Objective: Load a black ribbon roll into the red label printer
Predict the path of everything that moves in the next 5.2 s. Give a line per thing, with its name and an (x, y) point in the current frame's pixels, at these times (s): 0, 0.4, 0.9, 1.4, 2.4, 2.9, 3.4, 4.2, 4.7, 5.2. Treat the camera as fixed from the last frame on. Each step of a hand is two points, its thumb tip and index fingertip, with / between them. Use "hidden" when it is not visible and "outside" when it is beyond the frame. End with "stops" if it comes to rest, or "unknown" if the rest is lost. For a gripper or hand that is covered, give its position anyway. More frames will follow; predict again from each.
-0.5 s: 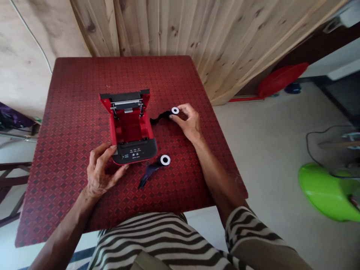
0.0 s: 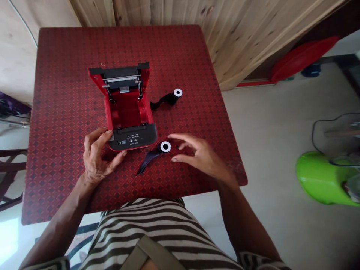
red label printer with black lid: (128, 113) (124, 114) (120, 109) (119, 109) (122, 112) (120, 115) (123, 117) (127, 119) stops
black ribbon roll with white core: (164, 148) (182, 143) (125, 116) (127, 118) (126, 121) hidden hidden hidden hidden hidden
left hand: (126, 150)/(111, 132) (126, 151)/(112, 132) (126, 152)/(112, 133) (126, 152)/(113, 133) (109, 87)/(110, 66) (128, 154)/(128, 123) (133, 158)/(128, 123) (125, 151)/(112, 137) stops
right hand: (172, 154)/(169, 137) (173, 150)/(167, 138) (129, 115)/(128, 120) (133, 115)/(130, 118) (130, 135)/(132, 138) (142, 137)/(133, 137) (140, 141)/(136, 136) (166, 120)/(162, 122) stops

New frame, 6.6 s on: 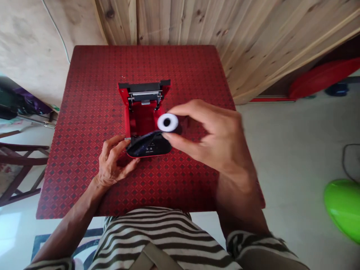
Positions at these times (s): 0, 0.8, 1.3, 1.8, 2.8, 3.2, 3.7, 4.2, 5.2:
red label printer with black lid: (145, 120) (145, 121) (146, 122) (146, 121) (146, 121) (146, 121) (146, 121) (145, 122) (147, 129)
black ribbon roll with white core: (168, 124) (178, 161) stops
black ribbon roll with white core: (191, 108) (191, 108) (201, 107) (184, 161) (142, 124) (145, 127) (143, 130) (145, 128) hidden
left hand: (138, 157)/(129, 141) (139, 156)/(129, 139) (139, 159)/(129, 139) (128, 160)/(121, 137) (126, 158)/(122, 138) (126, 158)/(122, 138) (115, 145)/(116, 128) (130, 103)/(128, 80) (144, 168)/(142, 129)
right hand: (166, 132)/(165, 123) (198, 136)/(198, 126) (194, 116)/(197, 107) (177, 173)/(159, 157) (148, 124)/(145, 126) (147, 125)/(145, 127) (141, 149)/(138, 129) (153, 139)/(144, 142) (169, 138)/(166, 131)

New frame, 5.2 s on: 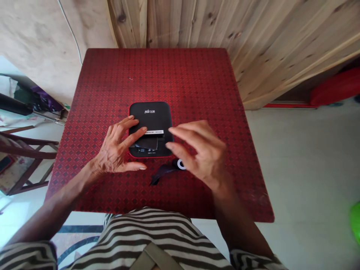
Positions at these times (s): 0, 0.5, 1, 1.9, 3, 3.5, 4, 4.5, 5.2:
red label printer with black lid: (151, 130) (151, 129) (151, 129) (150, 123) stops
black ribbon roll with white core: (179, 164) (179, 164) (179, 164) (179, 164) (179, 164) (179, 164) (179, 164) (171, 142) (149, 127)
black ribbon roll with white core: hidden hidden hidden (148, 129) (179, 110) (195, 115) stops
left hand: (146, 169)/(145, 130) (140, 158)/(132, 142) (140, 158)/(132, 143) (145, 158)/(132, 142) (143, 157)/(134, 141) stops
right hand: (171, 140)/(169, 133) (175, 132)/(171, 136) (172, 137)/(166, 142) (170, 127)/(164, 128) (176, 118)/(179, 108) (192, 122)/(196, 113) (180, 173)/(180, 157) (175, 152)/(167, 142) (151, 125)/(150, 129)

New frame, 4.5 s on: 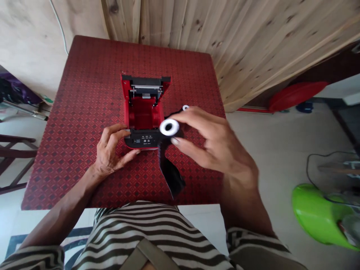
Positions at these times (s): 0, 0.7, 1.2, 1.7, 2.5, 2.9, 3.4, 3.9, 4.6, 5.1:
red label printer with black lid: (145, 116) (147, 114) (145, 112) (146, 118) (146, 121) (146, 121) (146, 123) stops
black ribbon roll with white core: (169, 130) (143, 120) (140, 124) (143, 123) hidden hidden hidden hidden hidden hidden
left hand: (139, 150)/(131, 132) (139, 151)/(131, 133) (114, 118)/(113, 102) (140, 91)/(144, 86) (142, 160)/(147, 127) (144, 154)/(141, 124) (137, 150)/(130, 132) (136, 150)/(128, 133) stops
right hand: (172, 140)/(165, 130) (145, 119)/(144, 122) (144, 128)/(137, 123) (150, 135)/(146, 139) (156, 141)/(149, 140) (173, 139)/(171, 130) (167, 142)/(160, 134) (166, 142)/(160, 134) (166, 141)/(161, 129) (166, 142)/(160, 131)

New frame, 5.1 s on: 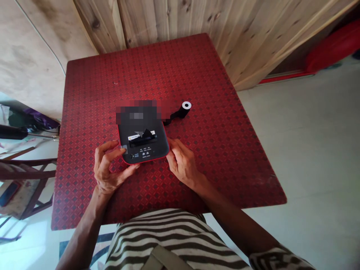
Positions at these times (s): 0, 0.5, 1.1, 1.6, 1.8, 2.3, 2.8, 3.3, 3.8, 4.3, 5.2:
red label printer with black lid: (142, 134) (140, 127) (140, 126) (138, 127) (140, 128) (139, 128) (141, 128) (139, 127) (140, 126) (132, 130) (141, 135)
black ribbon roll with white core: hidden (140, 134) (137, 127) (153, 149) (179, 166) (172, 165) stops
black ribbon roll with white core: (184, 108) (184, 108) (184, 108) (184, 108) (184, 108) (184, 108) (199, 106) (136, 131) (141, 132) (136, 136) hidden
left hand: (138, 161)/(124, 150) (137, 162)/(124, 150) (138, 163)/(126, 149) (137, 162)/(125, 149) (138, 162)/(126, 149) (138, 162)/(126, 148) (138, 163)/(126, 149) (138, 165)/(126, 150) (139, 164)/(126, 149) (118, 151)/(106, 127) (143, 169)/(138, 138)
right hand: (169, 149)/(160, 139) (172, 142)/(161, 134) (140, 129)/(137, 131) (155, 153)/(148, 145) (179, 171)/(171, 159) (193, 133)/(193, 119) (191, 120)/(196, 106) (145, 131)/(138, 133) (145, 126)/(141, 131) (146, 146)/(141, 149) (155, 149)/(145, 153)

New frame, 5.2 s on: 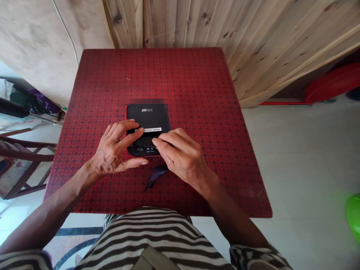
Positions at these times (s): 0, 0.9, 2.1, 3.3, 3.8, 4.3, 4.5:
black ribbon roll with white core: hidden hidden (147, 126) (190, 105) (188, 112) stops
left hand: (145, 162)/(145, 132) (139, 157)/(131, 141) stops
right hand: (160, 144)/(149, 147) (166, 130)/(169, 138) (167, 131)/(164, 134) (181, 114)/(181, 105) (183, 117)/(188, 112) (179, 169)/(179, 152) (173, 168)/(171, 160)

